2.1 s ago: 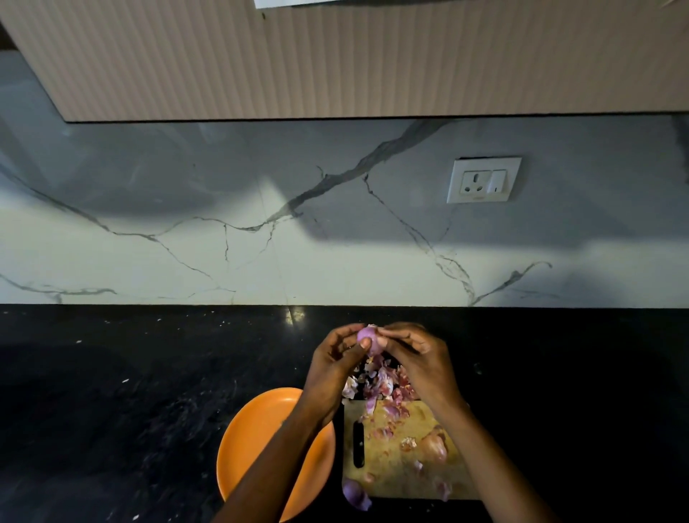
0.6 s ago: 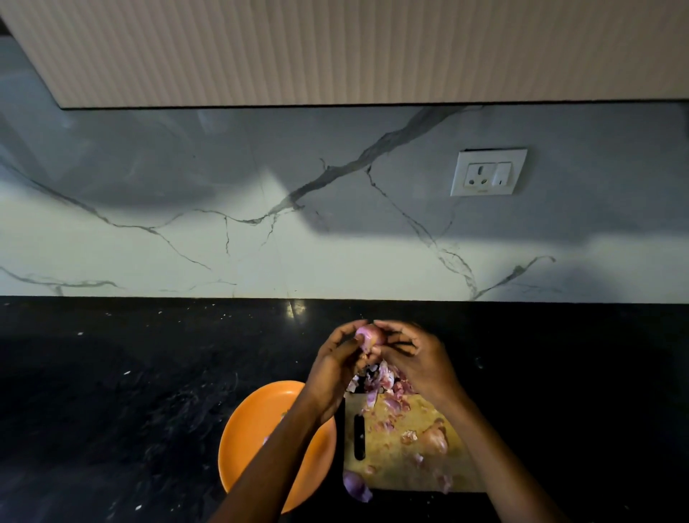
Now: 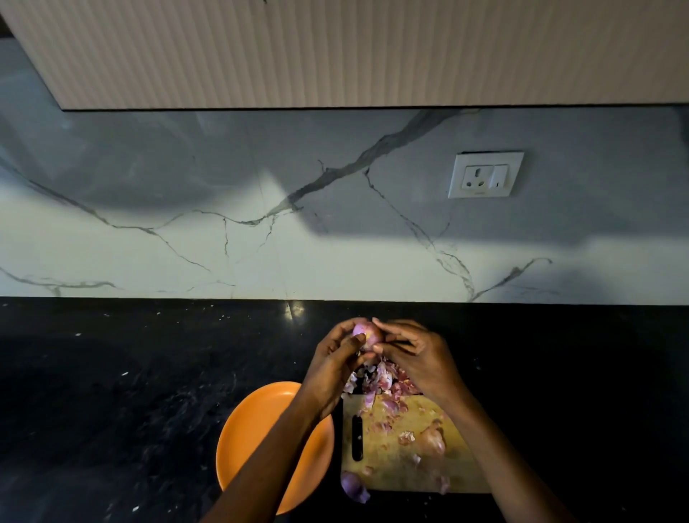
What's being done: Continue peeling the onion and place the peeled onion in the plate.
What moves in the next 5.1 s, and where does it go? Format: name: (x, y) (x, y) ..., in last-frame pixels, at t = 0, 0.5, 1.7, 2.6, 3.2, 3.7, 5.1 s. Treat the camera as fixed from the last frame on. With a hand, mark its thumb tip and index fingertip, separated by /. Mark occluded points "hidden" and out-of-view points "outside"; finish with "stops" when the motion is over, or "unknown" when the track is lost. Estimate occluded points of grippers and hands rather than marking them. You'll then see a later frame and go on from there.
right hand: (373, 350)/(374, 318) (374, 354)/(374, 324) (366, 348)/(369, 328) (376, 332)/(375, 330) (371, 351)/(369, 321) stops

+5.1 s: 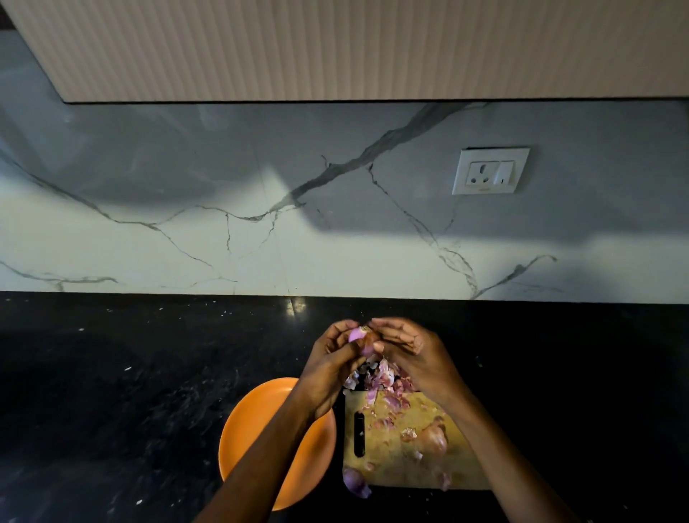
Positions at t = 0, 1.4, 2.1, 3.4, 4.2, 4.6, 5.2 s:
right hand: (375, 346)/(373, 321) (399, 324)/(397, 322) (369, 351)/(370, 316) (367, 358)/(369, 320) (368, 361)/(369, 324) (364, 365)/(363, 327) (377, 345)/(378, 331)

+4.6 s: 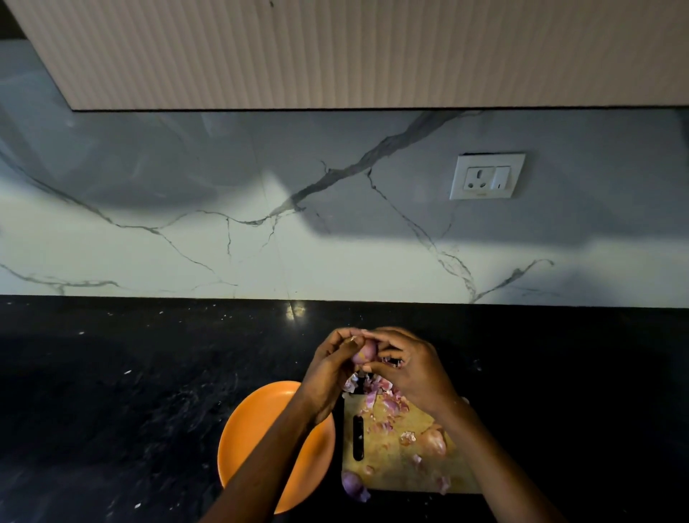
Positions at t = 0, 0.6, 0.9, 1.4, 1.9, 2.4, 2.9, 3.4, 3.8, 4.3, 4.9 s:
small red onion: (364, 349) (370, 342) (376, 346) (362, 339) (358, 340) (362, 341) (358, 341) (359, 342) (359, 337) stops
left hand: (358, 340)/(368, 335) (356, 338)/(370, 329) (360, 339)/(376, 334) (364, 345)/(367, 324) (361, 339)/(366, 326) (359, 347)/(371, 325) (356, 340)/(365, 331) (361, 339)/(368, 321) (368, 351)/(354, 330) (367, 352)/(356, 330) (359, 352)/(356, 322)
right hand: (363, 367)/(361, 329) (375, 347)/(376, 334) (384, 333)/(382, 339) (376, 338)/(368, 323) (372, 348)/(366, 329) (374, 348)/(371, 328) (370, 351)/(367, 333) (371, 344)/(368, 328) (373, 336)/(371, 324) (381, 337)/(375, 332) (393, 336)/(389, 317)

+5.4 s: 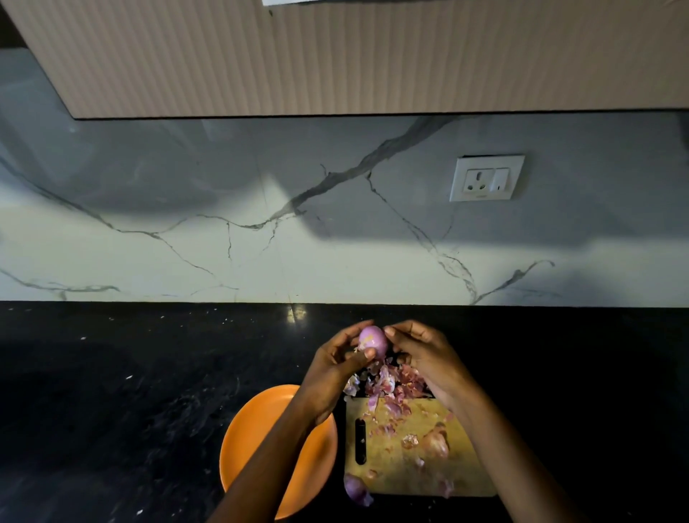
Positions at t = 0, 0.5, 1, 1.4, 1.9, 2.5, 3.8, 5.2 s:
left hand: (373, 352)/(370, 326) (381, 354)/(365, 321) (378, 355)/(361, 323) (374, 350)/(357, 322) (374, 361)/(357, 329) (381, 367)/(371, 332) (366, 341)/(387, 343) (363, 341)/(376, 332)
right hand: (386, 333)/(381, 333) (383, 340)/(376, 327) (376, 339)/(377, 337) (380, 335)/(380, 328) (386, 329)/(377, 322) (387, 332)/(385, 335) (418, 320)/(410, 342) (389, 343)/(386, 343)

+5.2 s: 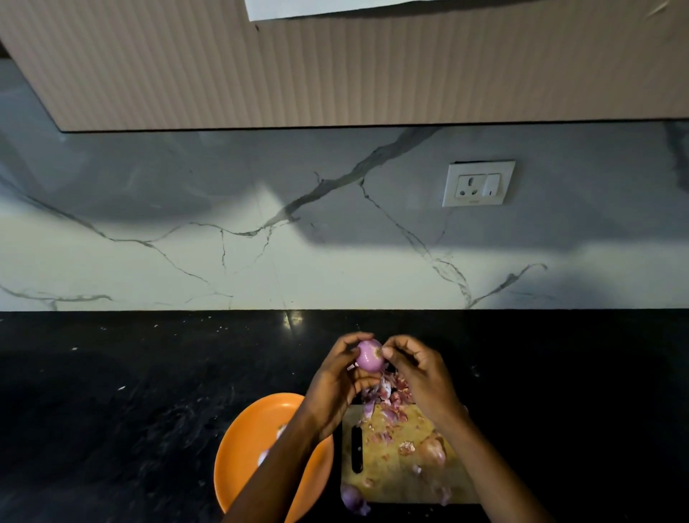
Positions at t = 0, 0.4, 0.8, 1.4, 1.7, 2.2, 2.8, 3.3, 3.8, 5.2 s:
small red onion: (370, 355) (366, 348) (372, 350) (372, 353) (374, 353) (377, 354) (390, 344) (391, 342) (396, 337) (401, 336)
left hand: (358, 348)/(371, 338) (361, 354)/(361, 334) (362, 348)/(364, 336) (362, 351)/(364, 339) (356, 356)/(364, 341) (363, 341)/(373, 346) (387, 355)/(383, 336) (374, 344)/(378, 342) stops
right hand: (383, 350)/(381, 350) (395, 341)/(385, 343) (370, 372)/(372, 329) (371, 373)/(372, 332) (373, 372)/(375, 335) (387, 355)/(377, 342) (401, 335)/(384, 335) (395, 340)/(386, 329) (396, 341)/(391, 321) (400, 339)/(400, 318)

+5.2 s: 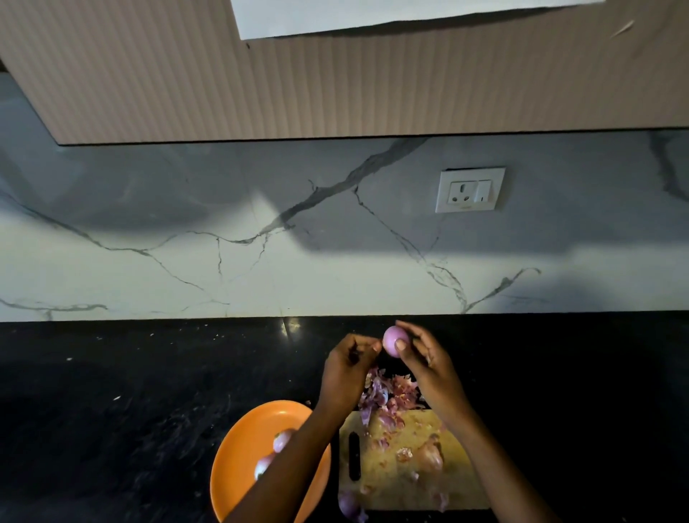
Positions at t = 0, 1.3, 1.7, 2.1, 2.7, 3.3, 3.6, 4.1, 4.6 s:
small red onion: (396, 341) (391, 344) (387, 352) (377, 345) (358, 347) (372, 355) (367, 350) (368, 350) (363, 355)
left hand: (374, 346)/(379, 345) (378, 341)/(389, 345) (380, 346)/(387, 348) (364, 348)/(378, 344) (347, 339)/(371, 347) (359, 342)/(379, 344) (355, 340)/(369, 340) (355, 346)/(366, 342) (354, 338)/(374, 342)
right hand: (395, 344)/(395, 323) (378, 362)/(392, 327) (392, 352)/(392, 345) (435, 333)/(420, 345) (383, 353)/(385, 330) (378, 355)/(378, 352) (409, 327)/(396, 344) (373, 362)/(374, 338) (387, 351)/(385, 325)

